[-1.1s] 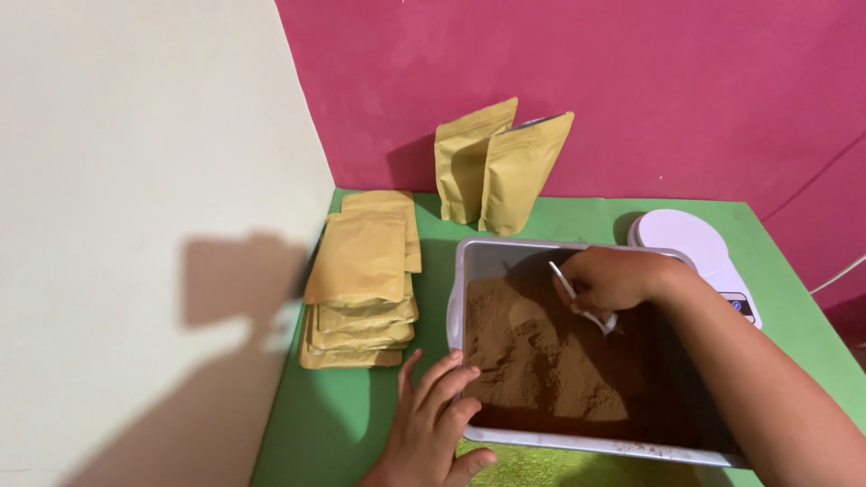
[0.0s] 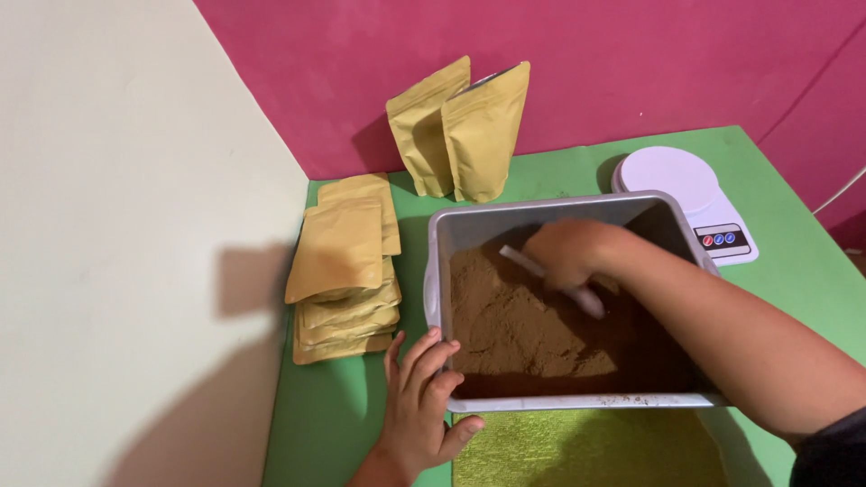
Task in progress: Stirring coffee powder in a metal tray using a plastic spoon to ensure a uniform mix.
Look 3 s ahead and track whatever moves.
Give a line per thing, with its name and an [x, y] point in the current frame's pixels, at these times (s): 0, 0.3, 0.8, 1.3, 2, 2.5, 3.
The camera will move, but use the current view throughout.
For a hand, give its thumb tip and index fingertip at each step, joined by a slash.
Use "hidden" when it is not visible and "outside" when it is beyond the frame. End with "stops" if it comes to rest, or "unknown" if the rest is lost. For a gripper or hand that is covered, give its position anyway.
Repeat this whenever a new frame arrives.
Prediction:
white plastic spoon: [555, 280] [521, 247] [594, 277] [596, 275] [526, 281] [524, 251] [530, 228]
right hand: [552, 276]/[552, 274] [521, 254]/[516, 251] [603, 252]/[611, 254] [591, 290]/[596, 288] [523, 291]/[526, 282] [522, 265]/[522, 258] [524, 238]/[531, 227]

